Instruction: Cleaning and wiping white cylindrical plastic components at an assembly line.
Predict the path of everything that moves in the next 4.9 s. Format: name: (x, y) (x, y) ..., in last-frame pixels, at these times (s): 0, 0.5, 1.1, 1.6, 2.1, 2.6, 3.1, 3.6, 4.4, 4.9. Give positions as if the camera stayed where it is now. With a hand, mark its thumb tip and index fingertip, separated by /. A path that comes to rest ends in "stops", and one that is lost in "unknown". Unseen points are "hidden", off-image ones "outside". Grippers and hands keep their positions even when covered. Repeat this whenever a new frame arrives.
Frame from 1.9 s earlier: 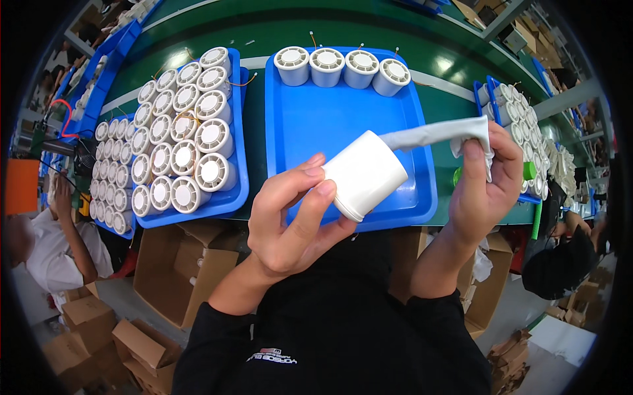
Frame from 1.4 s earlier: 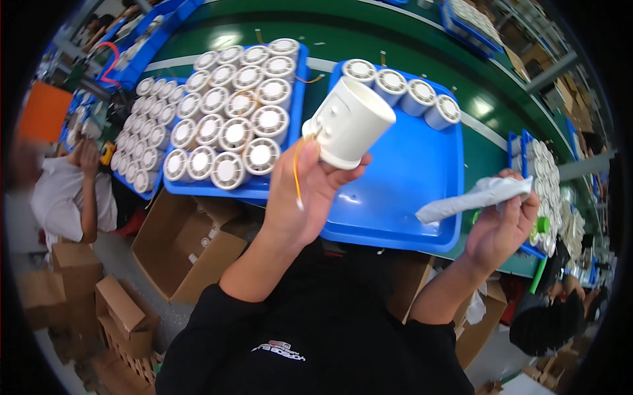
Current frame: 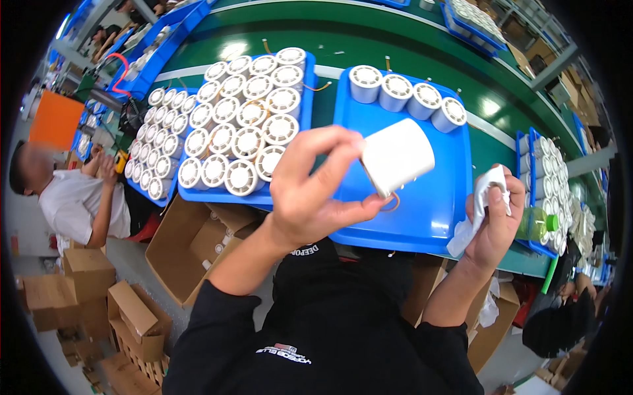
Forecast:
white cylindrical fan housing: (397, 157) (417, 171) (417, 160) (373, 111) (367, 109) stops
white cylindrical fan housing: hidden hidden hidden hidden (193, 143) (187, 139) (292, 207) (328, 234) (351, 174) (375, 204)
white wiping cloth: (483, 202) (482, 206) (482, 206) (474, 197) (461, 201) (413, 189) (302, 207) (351, 197) (371, 217) (403, 158)
left hand: (374, 186)/(362, 140) (393, 214)/(393, 205) (388, 193)/(398, 187) (366, 125)/(372, 101) (188, 127)/(177, 104) (183, 153)/(182, 121) (282, 231)/(287, 182) (312, 273)/(316, 205) (313, 208)/(333, 158) (331, 215)/(366, 183)
right hand: (493, 190)/(500, 180) (486, 201)/(495, 189) (487, 201)/(494, 187) (492, 194)/(486, 173) (473, 196)/(479, 177) (423, 194)/(429, 171) (323, 228)/(307, 220) (359, 216)/(355, 210) (364, 216)/(380, 218) (400, 181)/(405, 171)

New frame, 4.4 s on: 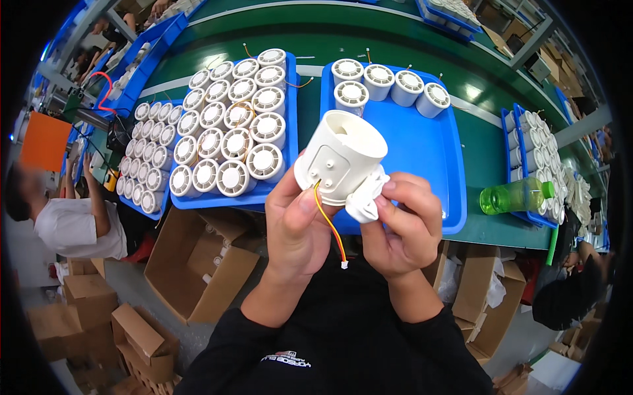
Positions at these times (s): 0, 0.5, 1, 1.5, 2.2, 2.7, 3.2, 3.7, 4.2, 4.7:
white cylindrical fan housing: (341, 158) (369, 187) (354, 168) (347, 148) (360, 156) (346, 150) (356, 150) (381, 166) (391, 166) (386, 174)
white wiping cloth: (367, 197) (390, 138) (495, 177) (483, 180) (412, 113) (437, 134) (460, 151) (478, 159) (466, 167) (418, 136)
left hand: (307, 194)/(321, 146) (326, 199)/(358, 169) (309, 174)/(350, 164) (304, 159)/(357, 156) (316, 167)/(354, 157) (304, 162)/(356, 158) (335, 179)/(324, 132) (345, 189)/(362, 192) (367, 203)/(377, 201) (369, 207)/(376, 205)
right hand: (359, 198)/(376, 196) (390, 162)/(394, 151) (515, 189)/(504, 131) (499, 180)/(497, 145) (425, 123)/(430, 112) (447, 133)/(457, 122) (472, 149)/(481, 137) (491, 159)/(497, 146) (474, 170)/(486, 157) (427, 160)/(434, 147)

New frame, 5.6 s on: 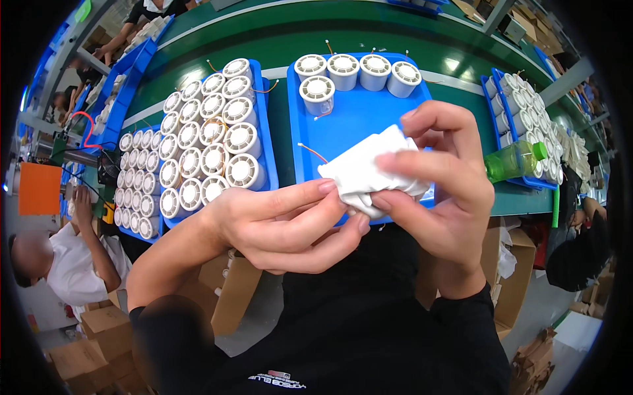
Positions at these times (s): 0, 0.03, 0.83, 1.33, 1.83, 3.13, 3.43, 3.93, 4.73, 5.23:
white cylindrical fan housing: (361, 178) (362, 178) (387, 206) (377, 206) (377, 206) (366, 162) stops
white wiping cloth: (376, 168) (377, 169) (411, 186) (413, 198) (420, 194) (471, 232) (524, 216) (539, 245) (528, 262) (524, 230)
green plastic bottle: (512, 162) (512, 162) (512, 162) (512, 162) (512, 162) (512, 162) (512, 162) (573, 245) (571, 253) (530, 195)
left hand: (338, 206)/(355, 215) (338, 205)/(355, 216) (374, 240)/(370, 179) (369, 235)/(359, 188) (368, 241)/(356, 189) (407, 176)/(403, 129) (505, 186)/(497, 129) (524, 208)/(547, 193) (529, 220)/(553, 219) (496, 188)/(511, 161)
right hand: (386, 209)/(387, 171) (382, 206)/(388, 160) (388, 201)/(409, 141) (380, 221)/(396, 164) (406, 195)/(398, 165) (478, 230)/(492, 210) (532, 219)/(539, 201) (538, 250)/(550, 241) (528, 263)/(539, 256) (522, 234)/(532, 222)

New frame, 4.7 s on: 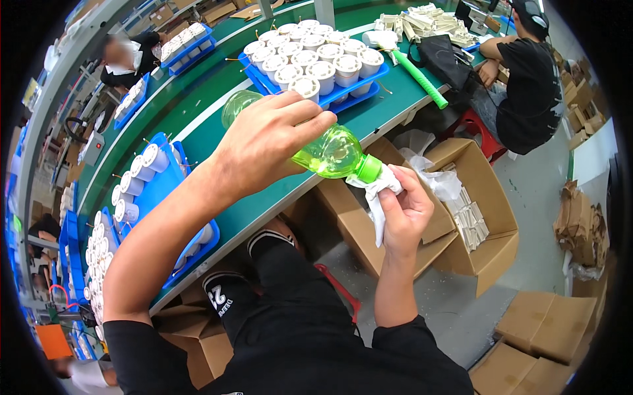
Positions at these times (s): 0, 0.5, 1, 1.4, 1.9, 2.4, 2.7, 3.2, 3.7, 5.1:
white cylindrical fan housing: (201, 235) (201, 235) (201, 235) (201, 235) (200, 227) (191, 219) (203, 223) (215, 223) (222, 225) (216, 207)
white wiping cloth: (378, 190) (313, 170) (345, 170) (346, 189) (314, 192) (285, 194) (245, 205) (182, 240) (138, 288) (151, 275)
green plastic bottle: (307, 140) (262, 140) (249, 129) (238, 145) stops
left hand: (308, 155)/(333, 119) (260, 163)/(256, 125) (275, 129)/(251, 116) (176, 215)/(170, 184) (154, 257)/(151, 232) (133, 273)/(117, 249) (138, 283)/(118, 265) (146, 287)/(116, 277) (151, 292)/(119, 284) (155, 293)/(127, 286)
right hand: (381, 191)/(390, 169) (317, 176)/(318, 151) (351, 161)/(350, 144) (351, 178)/(354, 161) (321, 181)/(320, 164) (286, 186)/(285, 166) (245, 200)/(243, 176) (188, 243)/(175, 223) (146, 286)/(124, 281) (158, 274)/(142, 267)

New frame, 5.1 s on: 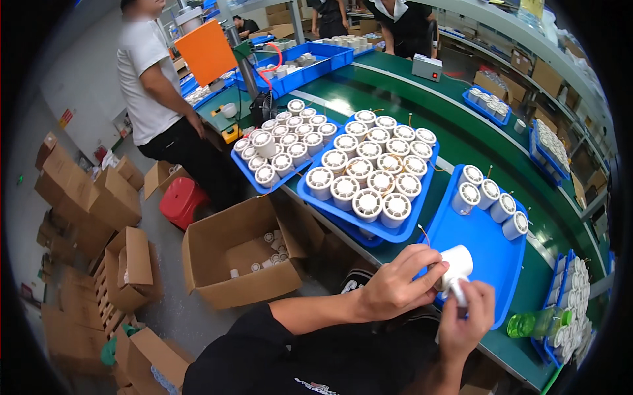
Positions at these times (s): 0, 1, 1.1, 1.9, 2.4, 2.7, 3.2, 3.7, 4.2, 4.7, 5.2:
white cylindrical fan housing: (454, 265) (444, 254) (443, 258) (451, 271) (456, 280) (460, 278) (456, 264) (473, 254) (485, 208) stops
white wiping cloth: (455, 288) (458, 272) (460, 274) (492, 291) (476, 291) (469, 290) (498, 283) (497, 292) (490, 312) (489, 326) (473, 322)
left hand: (431, 291)/(444, 265) (421, 275)/(434, 250) (420, 277)/(433, 252) (431, 298)/(438, 248) (436, 304)/(449, 276) (438, 305)/(453, 272) (437, 286)/(446, 244) (462, 270)/(467, 231) (483, 211)/(487, 199) (513, 221)/(513, 213) (401, 203)/(407, 186)
right hand: (457, 295)/(466, 281) (450, 283)/(463, 268) (450, 283)/(462, 268) (492, 291)/(506, 282) (464, 296)/(483, 278) (459, 301)/(474, 283) (495, 285)/(505, 275) (497, 294)/(507, 285) (488, 313)/(500, 304) (490, 326)/(499, 317) (481, 325)/(492, 314)

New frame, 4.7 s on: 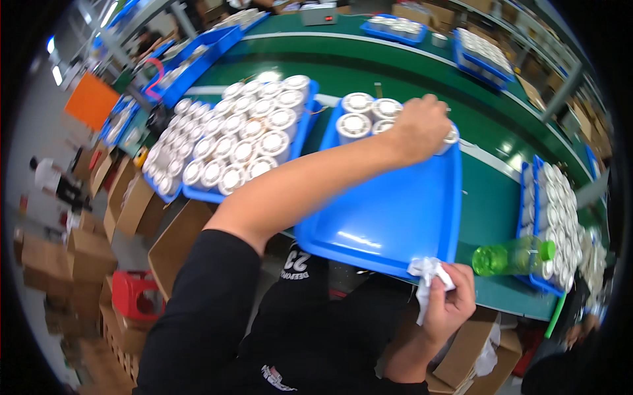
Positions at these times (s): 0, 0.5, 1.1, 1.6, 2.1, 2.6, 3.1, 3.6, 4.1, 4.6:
white cylindrical fan housing: (262, 169) (262, 169) (275, 182) (240, 166) (276, 212) (306, 204) (333, 206) (338, 189) (326, 231) (336, 219)
white wiping cloth: (428, 277) (405, 276) (365, 275) (334, 263) (284, 206) (326, 210) (353, 212) (352, 222) (351, 257) (370, 253)
left hand: (433, 138)/(429, 128) (261, 170)/(267, 147) (272, 192)/(280, 170) (235, 187)/(234, 149) (271, 232)/(253, 197) (295, 232)/(299, 215) (322, 238)/(335, 225) (317, 216)/(318, 202) (319, 266)/(304, 200) (309, 239)/(325, 199)
right hand: (431, 277)/(440, 264) (416, 279)/(428, 262) (372, 268)/(385, 256) (338, 264)/(346, 256) (290, 214)/(284, 196) (322, 209)/(324, 192) (349, 211)/(359, 204) (351, 217)/(369, 212) (342, 255)/(364, 255) (361, 262)/(378, 265)

